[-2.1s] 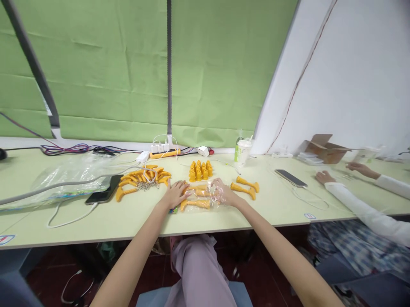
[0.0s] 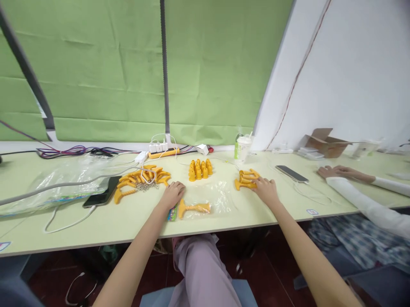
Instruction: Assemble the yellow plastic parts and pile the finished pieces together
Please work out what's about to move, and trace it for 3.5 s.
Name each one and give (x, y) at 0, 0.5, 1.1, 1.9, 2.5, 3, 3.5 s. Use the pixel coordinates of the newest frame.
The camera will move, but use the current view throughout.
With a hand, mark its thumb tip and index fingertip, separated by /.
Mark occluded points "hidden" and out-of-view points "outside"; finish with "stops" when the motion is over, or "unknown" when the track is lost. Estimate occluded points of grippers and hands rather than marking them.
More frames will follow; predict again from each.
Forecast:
clear plastic bag: (202, 201) (197, 205) (196, 203) (129, 191) (72, 181) (80, 180) (76, 181)
yellow T-handle corkscrew: (192, 208) (193, 210) (214, 206) (241, 190) stops
right hand: (255, 187)/(253, 183) (198, 208)/(194, 202) (228, 209)/(225, 204) (247, 189)/(245, 184) (248, 190)/(247, 186) stops

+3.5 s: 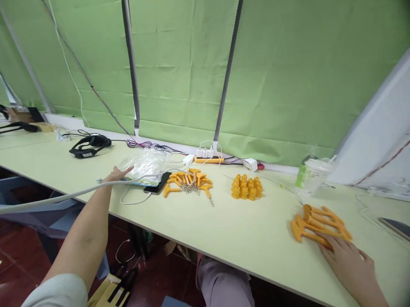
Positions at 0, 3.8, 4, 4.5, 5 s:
clear plastic bag: (142, 169) hidden (141, 167) (157, 165) (159, 167)
yellow T-handle corkscrew: (309, 235) (310, 237) (312, 238) (309, 238) (297, 232)
right hand: (321, 243)/(316, 236) (321, 245)/(322, 241) (320, 245)/(321, 242) (320, 245)/(316, 236) (307, 235)/(300, 228)

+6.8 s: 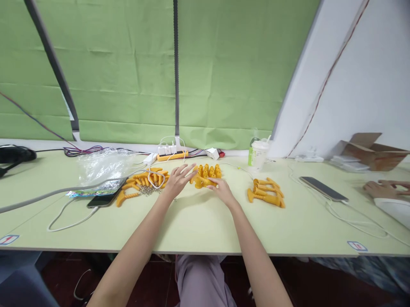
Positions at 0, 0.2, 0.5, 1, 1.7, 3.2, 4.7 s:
yellow T-handle corkscrew: (202, 181) (200, 180) (195, 176) (156, 165) hidden hidden hidden
yellow T-handle corkscrew: (261, 198) (261, 198) (261, 198) (261, 198) (261, 198) (195, 178) (199, 170)
yellow plastic cap: hidden hidden (215, 175) (227, 176) (220, 179) hidden hidden
left hand: (187, 175)/(196, 171) (191, 176)/(193, 176) (190, 169)/(191, 174) (155, 161)/(152, 164) unknown
right hand: (207, 185)/(205, 178) (209, 183)/(206, 177) (216, 178)/(213, 173) (225, 176)/(228, 172) (219, 180)/(221, 176) (199, 178)/(192, 172) (207, 176)/(206, 173)

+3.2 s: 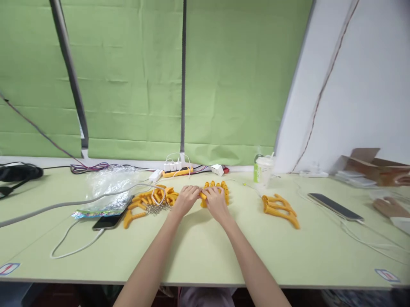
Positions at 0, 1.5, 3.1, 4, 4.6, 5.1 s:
yellow T-handle corkscrew: (202, 195) (206, 188) (164, 197) hidden hidden hidden
yellow T-handle corkscrew: (278, 212) (278, 212) (278, 212) (278, 212) (240, 192) (210, 200)
yellow plastic cap: hidden (215, 193) (211, 207) stops
left hand: (201, 195)/(202, 190) (192, 189)/(198, 179) (157, 191)/(158, 194) (184, 192)/(187, 192) (200, 191)/(201, 183) (198, 197)/(206, 192)
right hand: (206, 195)/(200, 190) (214, 194)/(213, 190) (207, 206)/(208, 202) (272, 213)/(264, 200) (245, 188)/(245, 184) (220, 196)/(219, 195)

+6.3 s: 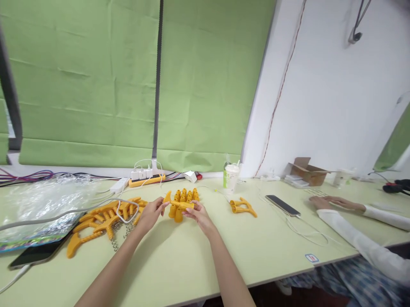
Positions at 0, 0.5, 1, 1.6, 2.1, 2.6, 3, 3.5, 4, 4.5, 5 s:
yellow T-handle corkscrew: (176, 202) (170, 206) (116, 201) (96, 215) hidden hidden hidden hidden hidden hidden hidden
yellow plastic cap: (188, 206) (185, 209) (191, 205) (187, 215) (185, 215) stops
left hand: (166, 202)/(168, 203) (160, 204)/(161, 205) (128, 192)/(121, 193) (112, 208)/(102, 209) (123, 242)/(106, 256) (178, 220)/(168, 210) (181, 217)/(173, 212) (184, 219)/(171, 202) (176, 188)/(176, 184) (178, 187)/(176, 188) (186, 189)/(181, 190)
right hand: (187, 209)/(190, 203) (180, 215)/(188, 207) (188, 208)/(191, 201) (186, 219)/(189, 212) (187, 218)/(187, 212) (184, 218)/(184, 216) (186, 217)/(185, 218) (200, 213)/(203, 204) (202, 216)/(203, 203) (201, 216)/(201, 205) (199, 215)/(201, 205)

